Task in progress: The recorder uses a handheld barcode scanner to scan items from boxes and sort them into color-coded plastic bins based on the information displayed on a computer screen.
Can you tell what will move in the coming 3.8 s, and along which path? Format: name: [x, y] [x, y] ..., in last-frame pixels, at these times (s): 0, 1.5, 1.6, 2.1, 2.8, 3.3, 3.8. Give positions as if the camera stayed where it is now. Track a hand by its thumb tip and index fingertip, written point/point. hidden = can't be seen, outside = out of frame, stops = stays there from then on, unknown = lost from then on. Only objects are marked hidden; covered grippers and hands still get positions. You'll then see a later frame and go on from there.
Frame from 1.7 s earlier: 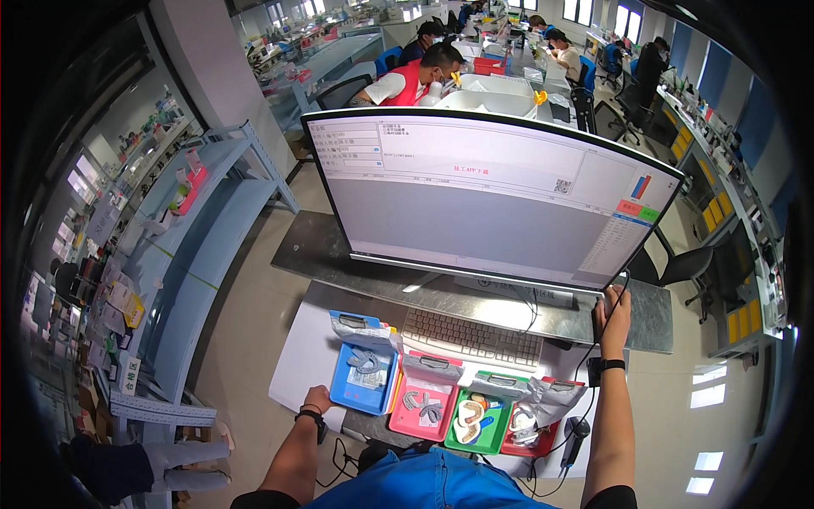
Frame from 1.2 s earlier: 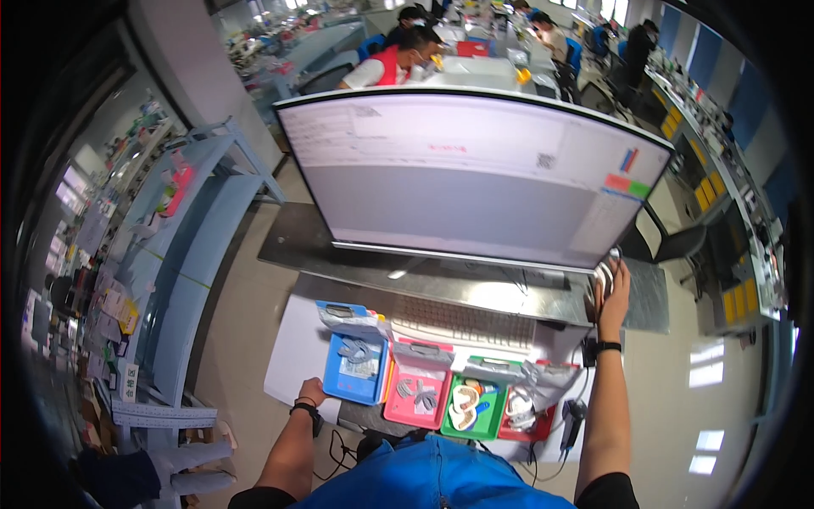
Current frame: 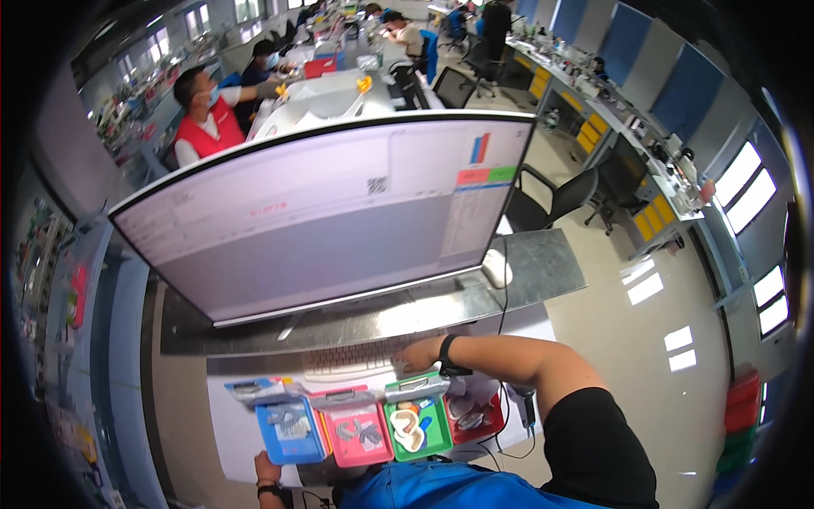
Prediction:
right hand: [404, 373]/[396, 362] [426, 387]/[429, 376] [427, 386]/[429, 375] [429, 385]/[429, 371] [428, 386]/[427, 372] [509, 265]/[518, 244] [515, 255]/[508, 244]

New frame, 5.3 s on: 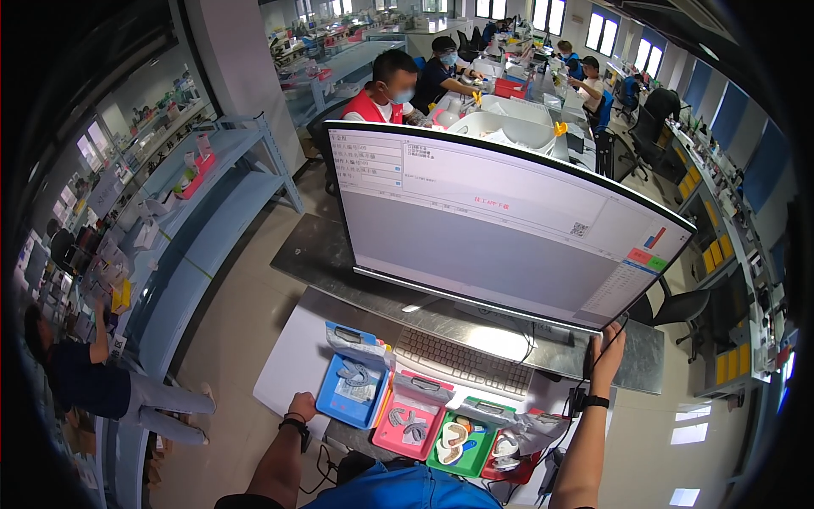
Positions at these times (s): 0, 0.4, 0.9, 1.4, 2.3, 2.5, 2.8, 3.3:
black barcode scanner: [553, 466] [553, 466] [553, 466] [557, 458] [525, 482] [515, 486] [516, 488] [469, 461]
left hand: [323, 409]/[313, 406] [323, 411]/[312, 405] [323, 408]/[312, 402] [310, 401]/[307, 403] [321, 372]/[319, 367] [325, 374]/[322, 367] [328, 376]/[325, 367] [332, 379]/[328, 369]
right hand: [599, 338]/[607, 326] [599, 337]/[607, 326] [617, 339]/[628, 327] [551, 464]/[568, 462] [506, 487]/[515, 484] [500, 490]/[514, 487] [496, 492]/[516, 485] [447, 467]/[463, 462]

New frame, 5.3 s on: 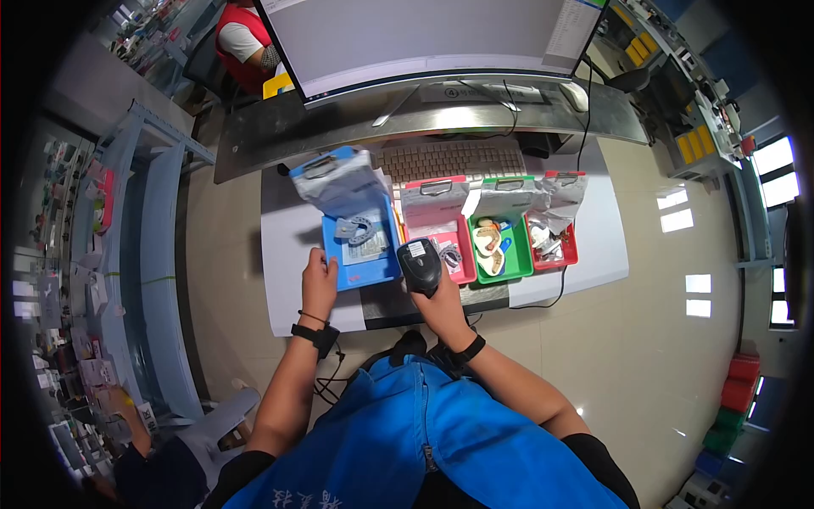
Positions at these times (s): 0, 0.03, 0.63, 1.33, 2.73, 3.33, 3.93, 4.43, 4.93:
black barcode scanner: [418, 265] [419, 264] [417, 263] [405, 263] [415, 262] [429, 266] [581, 240] stops
blue plastic bin: [360, 246] [363, 245] [336, 259] [311, 271] [336, 264] [330, 270] [353, 257] [345, 260] [349, 262]
pink plastic bin: hidden hidden [380, 237] [380, 237] [383, 252] [382, 256] hidden hidden hidden
left hand: [333, 261]/[327, 262] [334, 258]/[327, 258] [311, 264]/[303, 259] [294, 278]/[284, 266] [314, 271]/[305, 261] [307, 278]/[296, 268] [329, 262]/[322, 249] [326, 269]/[318, 255] [328, 268]/[320, 256]
right hand: [409, 289]/[421, 264] [411, 289]/[423, 263] [412, 290]/[419, 265] [401, 288]/[409, 261] [410, 288]/[417, 263] [433, 294]/[443, 262] [578, 248]/[584, 245] [610, 174]/[615, 167] [567, 101]/[574, 85]

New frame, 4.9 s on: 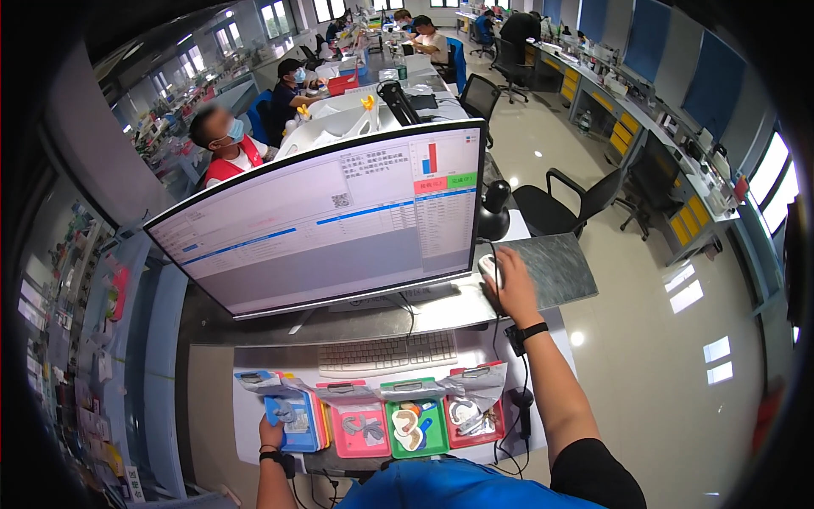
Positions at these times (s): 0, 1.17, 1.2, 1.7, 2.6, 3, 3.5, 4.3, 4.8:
blue plastic bin: [293, 422] [292, 422] [292, 422] [294, 420] [353, 428] [360, 421] [339, 409] [316, 369] hidden
green plastic bin: [417, 426] [417, 426] [417, 426] [417, 426] [426, 422] [430, 426] [381, 447] [360, 426] [351, 429]
yellow plastic bin: [324, 424] [324, 424] [324, 424] [321, 419] [382, 431] hidden hidden hidden hidden
left hand: [284, 420]/[279, 409] [283, 420]/[278, 410] [283, 420]/[278, 409] [283, 419]/[279, 409] [332, 432]/[330, 421] [338, 425]/[335, 417] [345, 426]/[345, 421] [324, 413]/[337, 413] [319, 403]/[320, 388]
right hand: [490, 276]/[500, 254] [497, 278]/[496, 257] [497, 278]/[497, 257] [549, 304]/[544, 298] [443, 440]/[437, 451] [449, 451]/[440, 449] [410, 472]/[401, 471] [379, 451]/[376, 467] [480, 435]/[473, 442]

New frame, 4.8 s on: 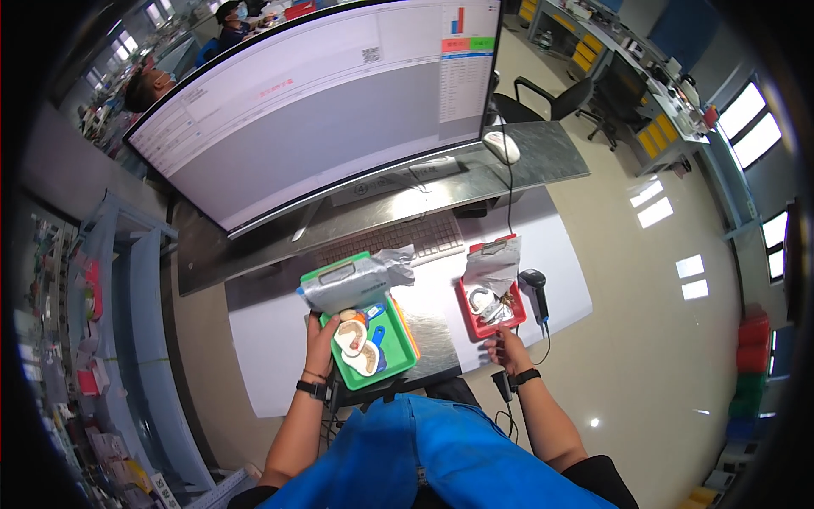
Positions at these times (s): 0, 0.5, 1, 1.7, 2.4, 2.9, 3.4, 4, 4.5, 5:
green plastic bin: [370, 342] [377, 342] [325, 286] [309, 299] hidden hidden hidden hidden hidden hidden
red plastic bin: [491, 307] [492, 309] [378, 358] [375, 348] stops
left hand: [334, 318]/[330, 302] [332, 322]/[327, 306] [336, 319]/[340, 305] [327, 338]/[329, 318] [329, 336]/[301, 307] [336, 332]/[304, 310] [337, 329]/[306, 310] [334, 329]/[308, 306] [327, 333]/[301, 311] [325, 329]/[308, 307]
right hand: [499, 325]/[493, 335] [497, 329]/[495, 329] [403, 378]/[396, 373] [395, 368]/[397, 387] [527, 161]/[531, 152] [493, 150]/[495, 129] [494, 153]/[496, 133] [502, 143]/[501, 128] [441, 264]/[432, 249] [411, 270]/[408, 258]

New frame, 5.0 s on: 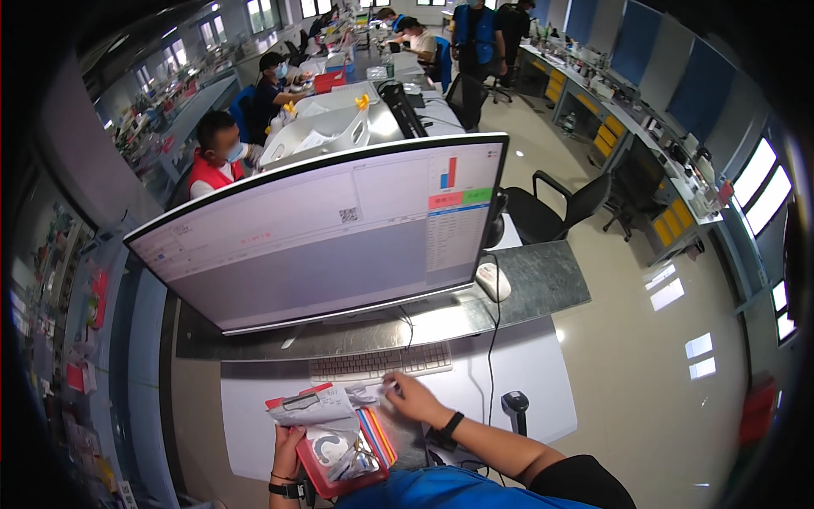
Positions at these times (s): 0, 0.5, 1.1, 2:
green plastic bin: hidden [288, 399] [317, 382] [382, 481]
red plastic bin: [341, 458] [343, 452] [354, 444] [432, 507]
left hand: [302, 430]/[291, 406] [289, 413]/[306, 402] [344, 415]/[353, 406] [410, 461]/[425, 449]
right hand: [388, 392]/[388, 379] [362, 454]/[370, 420] [371, 453]/[378, 425] outside/[454, 504]

